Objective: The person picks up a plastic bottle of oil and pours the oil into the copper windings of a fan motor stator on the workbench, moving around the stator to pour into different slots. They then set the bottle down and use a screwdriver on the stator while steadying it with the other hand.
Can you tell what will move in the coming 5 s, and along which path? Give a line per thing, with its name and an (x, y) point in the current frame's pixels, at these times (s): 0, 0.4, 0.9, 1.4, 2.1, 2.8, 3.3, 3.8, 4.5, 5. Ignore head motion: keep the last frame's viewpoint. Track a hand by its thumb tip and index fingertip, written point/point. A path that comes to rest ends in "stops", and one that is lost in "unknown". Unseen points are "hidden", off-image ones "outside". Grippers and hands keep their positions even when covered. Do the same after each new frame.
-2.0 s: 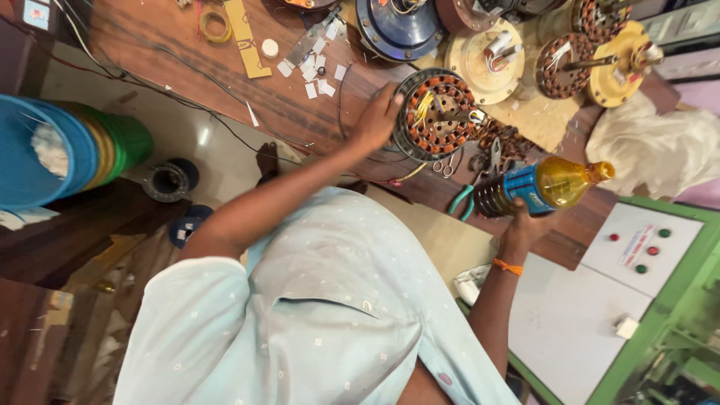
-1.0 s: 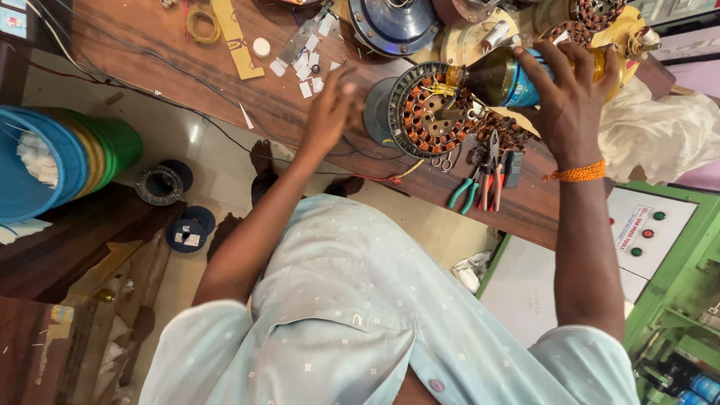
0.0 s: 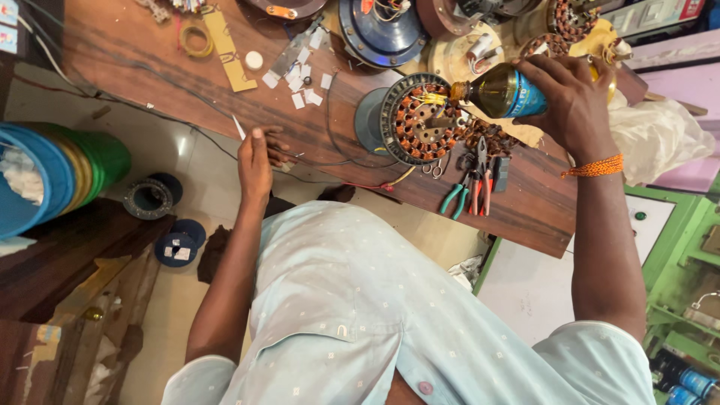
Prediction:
amber plastic bottle with blue label: (529, 89) (528, 116) (516, 143) (511, 168) (490, 193) (480, 189) (506, 190) (520, 172) (532, 135) (524, 108)
left hand: (256, 129)/(279, 130) (255, 127)/(279, 130) (259, 122)/(282, 126) (262, 115)/(285, 122) (259, 97)/(285, 109) (224, 94)/(254, 108) (208, 90)/(239, 100) (221, 100)/(253, 108) (215, 110)/(248, 114) (200, 117)/(234, 117)
right hand: (516, 125)/(522, 69) (517, 148)/(526, 88) (507, 174)/(522, 114) (494, 196)/(514, 144) (468, 213)/(493, 168) (456, 213)/(478, 166) (485, 216)/(508, 169) (501, 199)/(519, 152) (513, 163)/(528, 116) (509, 139)/(520, 85)

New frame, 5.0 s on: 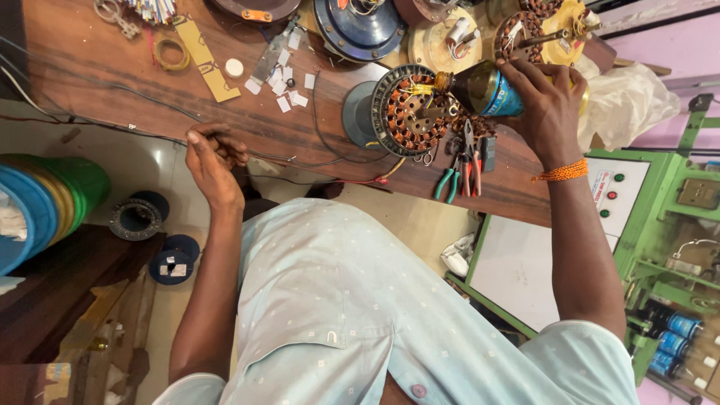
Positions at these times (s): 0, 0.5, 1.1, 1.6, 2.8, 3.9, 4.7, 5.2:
amber plastic bottle with blue label: (509, 89) (502, 79) (488, 66) (486, 174) (486, 193) (483, 70) (501, 80) (503, 107)
left hand: (188, 133)/(222, 129) (177, 143)/(214, 135) (220, 133)/(255, 127) (419, 123)/(432, 81) (468, 208)/(476, 165) (243, 217)/(236, 203) (239, 218)/(234, 208) (241, 208)/(237, 196)
right hand: (496, 120)/(503, 67) (493, 111)/(498, 55) (488, 102)/(484, 38) (471, 197)/(495, 153) (473, 207)/(497, 183) (475, 101)/(485, 53) (489, 115)/(501, 64) (487, 136)/(502, 84)

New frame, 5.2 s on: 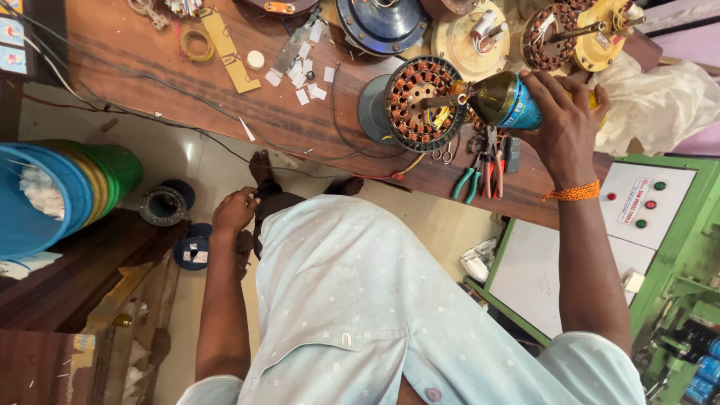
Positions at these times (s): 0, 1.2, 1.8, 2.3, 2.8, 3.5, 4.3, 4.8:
amber plastic bottle with blue label: (526, 104) (520, 109) (500, 54) (515, 61) (510, 71) (512, 80) (512, 104) (511, 116)
right hand: (508, 134)/(527, 79) (501, 145)/(528, 81) (493, 93)/(497, 34) (509, 99)/(520, 38) (503, 111)/(517, 44) (509, 115)/(519, 51) (505, 137)/(522, 75) (505, 149)/(517, 85)

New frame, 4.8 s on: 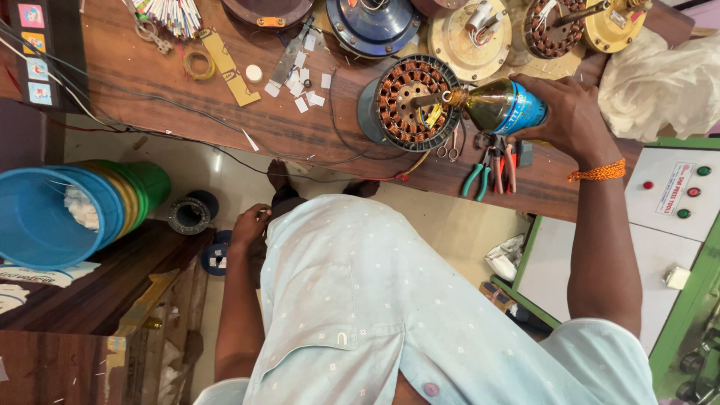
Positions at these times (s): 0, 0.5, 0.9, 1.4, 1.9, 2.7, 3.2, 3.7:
amber plastic bottle with blue label: (513, 108) (505, 130) (496, 148) (531, 182) (588, 201) (586, 171) stops
fan motor stator with copper windings: (415, 100) (415, 100) (415, 100) (415, 100) (417, 100) (456, 150) (485, 169) (422, 100)
left hand: (275, 205)/(272, 200) (262, 196)/(263, 196) (251, 185)/(260, 191) (313, 171)/(314, 151) (413, 120)/(419, 86) (433, 93)/(432, 94) (440, 142)/(442, 130) (182, 189)/(174, 153)
right hand: (509, 142)/(516, 75) (499, 163)/(512, 100) (488, 181)/(505, 121) (507, 203)/(551, 169) (580, 187)/(631, 215) (524, 179)/(472, 121) (530, 198)/(495, 138) (399, 139)/(422, 55)

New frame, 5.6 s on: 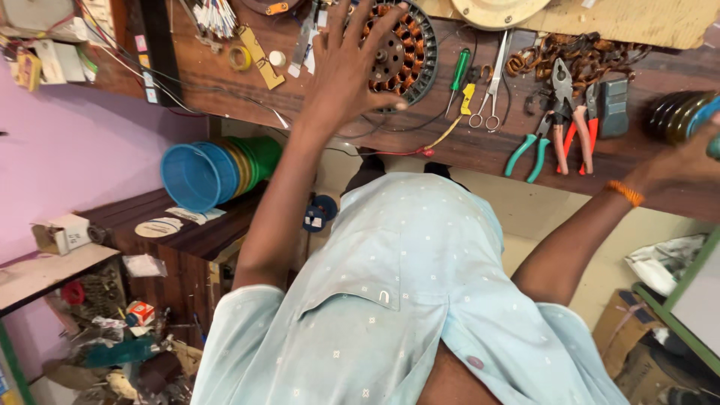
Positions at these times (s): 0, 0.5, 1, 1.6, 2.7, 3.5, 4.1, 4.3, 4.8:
amber plastic bottle with blue label: hidden (531, 143) (484, 127) outside outside outside outside outside outside
left hand: (399, 113)/(400, 20) (451, 207)/(480, 109) (434, 192)/(449, 97) (314, 147)/(314, 132) (321, 161)/(318, 149) (317, 164)/(316, 155) (312, 159)/(314, 153) (313, 158)/(314, 152) (311, 149)/(314, 144)

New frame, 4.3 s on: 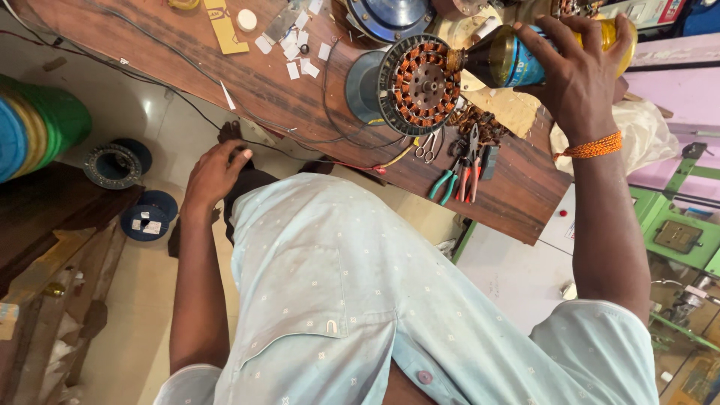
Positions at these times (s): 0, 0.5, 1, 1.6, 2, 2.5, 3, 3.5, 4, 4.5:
amber plastic bottle with blue label: (540, 54) (538, 89) (519, 128) (501, 146) (493, 133) (510, 90) (515, 54) (527, 61) (534, 88) (525, 115)
left hand: (250, 153)/(242, 144) (251, 142)/(246, 135) (245, 131)/(242, 125) (235, 119)/(237, 113) (227, 120)/(229, 118) (226, 127)/(226, 127) (216, 128)/(219, 127) (216, 130)/(217, 128) (220, 127)/(221, 127) (225, 124)/(226, 124)
right hand: (528, 88)/(527, 43) (524, 119)/(531, 72) (506, 156)/(519, 107) (478, 172)/(500, 127) (476, 162)/(489, 114) (497, 123)/(492, 74) (509, 91)/(501, 42) (513, 97)/(521, 44) (517, 123)/(530, 67) (508, 150)/(524, 91)

